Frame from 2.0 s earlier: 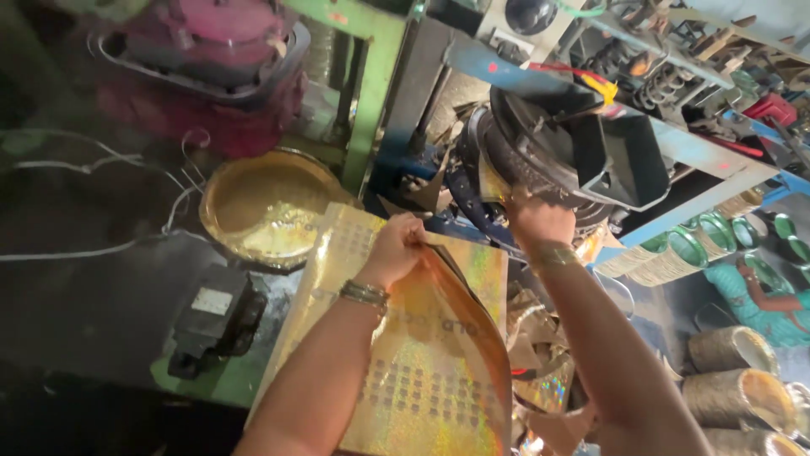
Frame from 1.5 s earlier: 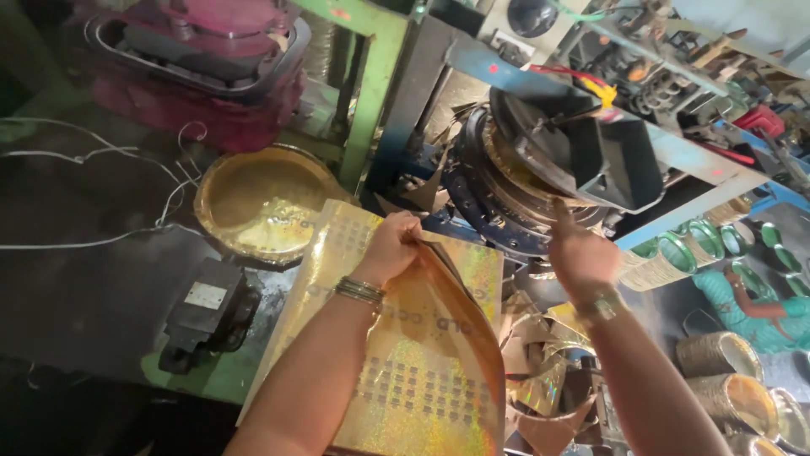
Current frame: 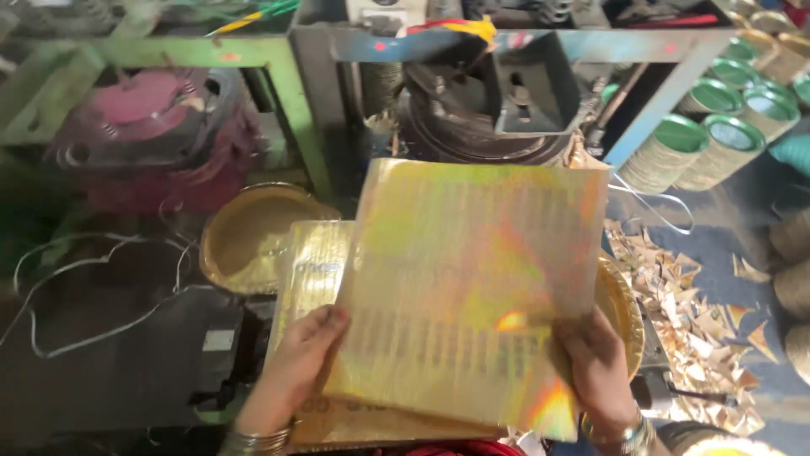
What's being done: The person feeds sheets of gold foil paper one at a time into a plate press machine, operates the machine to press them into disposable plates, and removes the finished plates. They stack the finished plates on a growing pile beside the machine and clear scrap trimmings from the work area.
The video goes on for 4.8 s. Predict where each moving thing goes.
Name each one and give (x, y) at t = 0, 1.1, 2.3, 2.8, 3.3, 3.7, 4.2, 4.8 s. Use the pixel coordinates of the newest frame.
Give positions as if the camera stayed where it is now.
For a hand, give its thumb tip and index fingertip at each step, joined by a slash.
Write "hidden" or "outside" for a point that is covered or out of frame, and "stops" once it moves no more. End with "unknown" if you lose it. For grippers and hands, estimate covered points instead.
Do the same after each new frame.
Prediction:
round gold foil plate: (620, 317) (620, 317) (726, 306) outside outside outside stops
gold foil sheet / plate: (466, 294) (489, 151) hidden hidden hidden hidden hidden hidden
gold foil sheet / plate: hidden (465, 311) (465, 311) (465, 311) (465, 311) (457, 288) (381, 292) (358, 289)
black press control lever: (702, 396) (657, 408) hidden (705, 395) stops
left hand: (339, 310)/(343, 309) (407, 121)/(397, 121) (631, 282)/(637, 264) unknown
right hand: (561, 325)/(558, 306) (676, 425)/(676, 412) (724, 312)/outside outside outside (530, 381)/(546, 338) (507, 286)/(502, 262) (514, 372)/(534, 324)

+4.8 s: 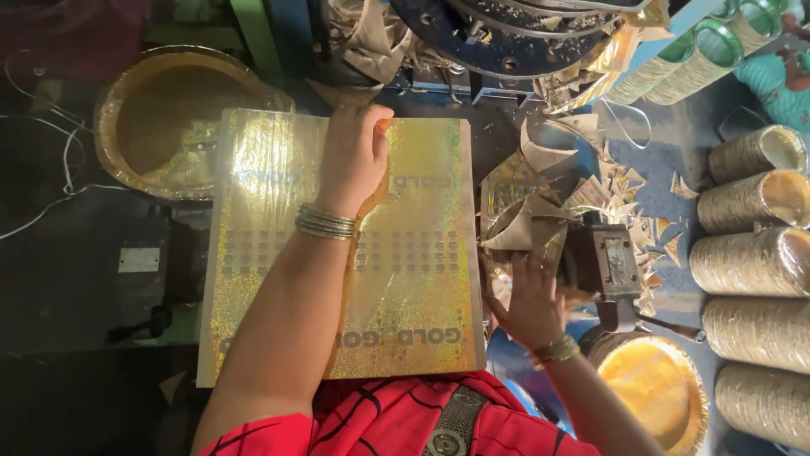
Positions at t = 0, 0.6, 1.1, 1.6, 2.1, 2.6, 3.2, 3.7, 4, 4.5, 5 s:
gold foil sheet / plate: (348, 250) (338, 275) (329, 269) (333, 270) (332, 295) (339, 303) (357, 291) (376, 295) (373, 288) (378, 294) (414, 305)
bunch of foil scrap trimmings: (525, 209) (573, 157) (598, 125) hidden hidden hidden hidden hidden hidden hidden hidden
left hand: (379, 129)/(385, 112) (375, 134)/(382, 118) (370, 130)/(379, 113) (370, 134)/(380, 112) (362, 132)/(376, 111) (356, 133)/(363, 131) (360, 133)/(364, 124) (373, 137)/(368, 142) (360, 133)/(362, 125) stops
right hand: (490, 297)/(518, 250) (601, 144)/(648, 125) (558, 164)/(567, 151) (509, 222)/(512, 216) (444, 187)/(442, 152) (450, 168)/(455, 137) (455, 167)/(450, 147) (448, 176)/(461, 136) (456, 166)/(461, 137) (451, 191)/(444, 166) (475, 222)/(473, 200)

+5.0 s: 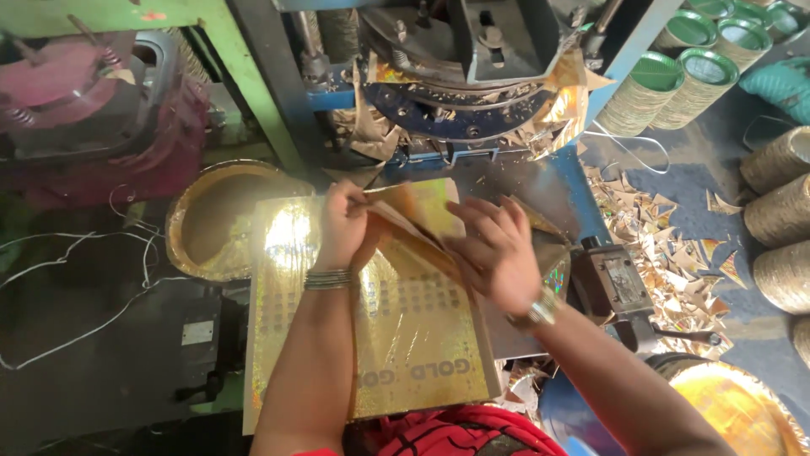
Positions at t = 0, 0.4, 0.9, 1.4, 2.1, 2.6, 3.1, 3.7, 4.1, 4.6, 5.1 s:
gold foil sheet / plate: (456, 86) (456, 86) (456, 86) (456, 86) (456, 86) hidden hidden hidden (440, 90) (482, 256) (527, 265)
gold foil sheet / plate: (370, 304) (370, 301) (358, 298) (360, 313) (363, 308) (367, 307) (370, 306) (368, 307) (368, 305) (367, 309) (395, 301)
left hand: (363, 204)/(361, 200) (372, 209)/(372, 188) (375, 209)/(370, 183) (368, 207)/(373, 203) (371, 202)/(367, 198) (367, 208)/(365, 201) (362, 210)/(363, 201) (362, 210)/(362, 204) (363, 210)/(362, 202) (360, 213)/(362, 207) (346, 234)/(367, 173)
right hand: (456, 258)/(449, 240) (694, 294)/(685, 279) (721, 366)/(714, 348) (653, 252)/(649, 247) (665, 285)/(667, 271) (473, 176)/(482, 150) (445, 139)/(461, 111) (452, 137)/(459, 121) (456, 139)/(468, 115) (471, 270)/(481, 237) (469, 291)/(462, 283)

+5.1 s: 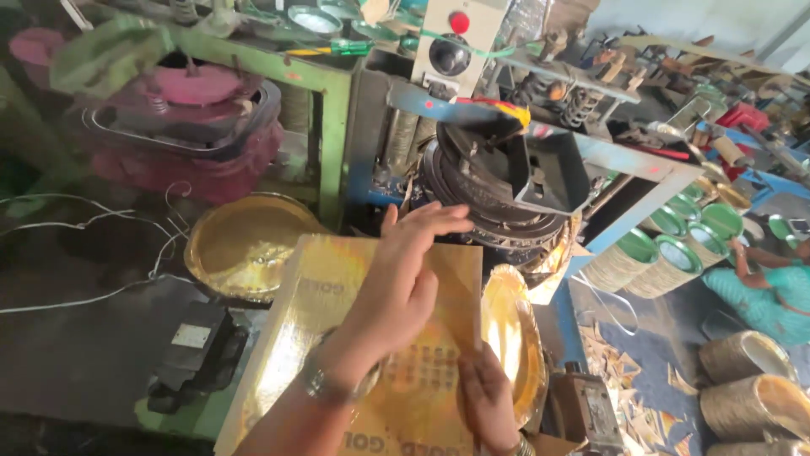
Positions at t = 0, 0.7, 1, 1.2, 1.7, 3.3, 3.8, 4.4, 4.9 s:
gold foil sheet / plate: (513, 348) (513, 348) (513, 348) (513, 348) (513, 348) (799, 398) outside outside outside
gold foil sheet / plate: (399, 348) (481, 267) (487, 226) (485, 222) (472, 215) (446, 175) stops
left hand: (412, 263)/(453, 221) (397, 245)/(392, 247) (425, 182)/(418, 182) (419, 169)/(411, 168) (415, 166)/(407, 160) (630, 377)/(675, 362) unknown
right hand: (466, 360)/(461, 351) (566, 293)/(560, 297) (609, 357)/(616, 334) (633, 425)/(626, 410) (639, 438)/(631, 424) (684, 387)/(728, 366) outside outside (487, 396)/(494, 380)

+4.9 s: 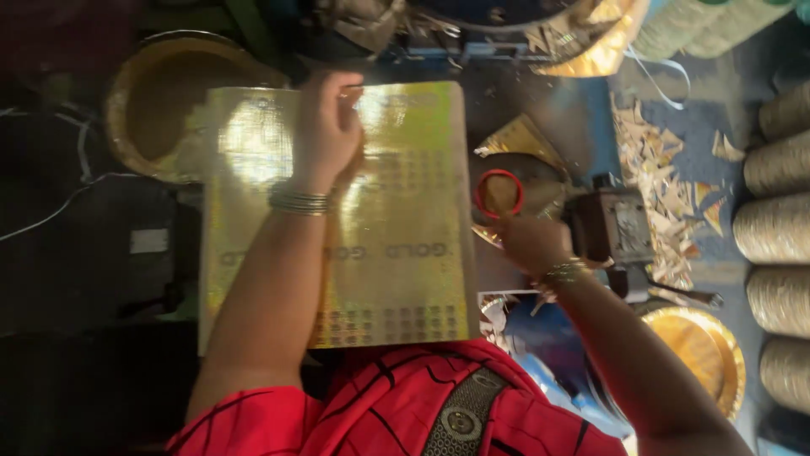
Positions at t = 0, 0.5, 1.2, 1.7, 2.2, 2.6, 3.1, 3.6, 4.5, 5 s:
gold foil sheet: (339, 218) (332, 227) (339, 231) (339, 233) (340, 231) (338, 231) (335, 233) (348, 235) stops
left hand: (351, 105)/(353, 78) (331, 102)/(340, 73) (337, 105)/(335, 107) (350, 115)/(342, 119) (335, 103)/(326, 84) (345, 107)/(338, 112) (346, 109)/(338, 114) (346, 111)/(354, 93) (347, 111)/(354, 85) (340, 110)/(350, 84)
right hand: (499, 231)/(507, 213) (418, 161)/(417, 129) (430, 140)/(429, 125) (430, 143)/(427, 122) (429, 132)/(444, 82) (435, 138)/(434, 123) (422, 160)/(426, 138) (717, 255)/(726, 237) unknown

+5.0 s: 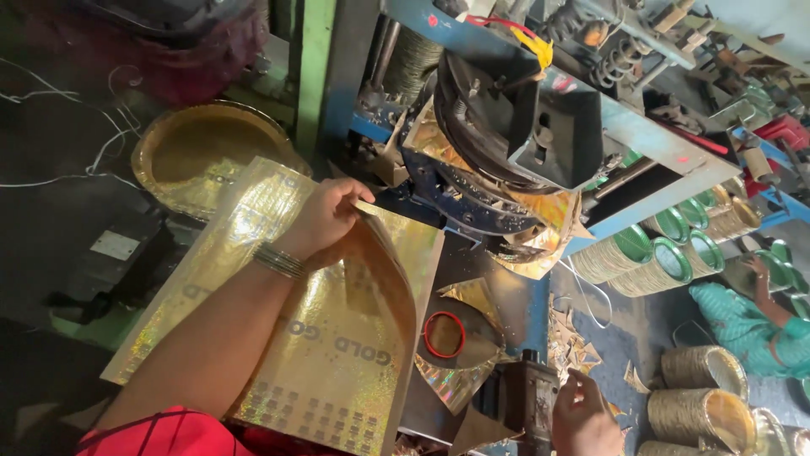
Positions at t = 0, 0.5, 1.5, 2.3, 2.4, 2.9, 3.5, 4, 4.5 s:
gold foil sheet / plate: (437, 146) (437, 146) (477, 156) (541, 403) stops
gold foil sheet: (304, 310) (305, 309) (302, 311) (314, 309) (319, 323) (389, 305) (493, 201) (489, 183) (495, 176)
left hand: (348, 210)/(365, 196) (355, 214)/(351, 213) (345, 215)/(349, 209) (340, 207)/(356, 186) (336, 198)/(365, 149) (270, 280)/(263, 276) (407, 141)/(399, 150) (419, 113)/(411, 105) (425, 106)/(413, 100)

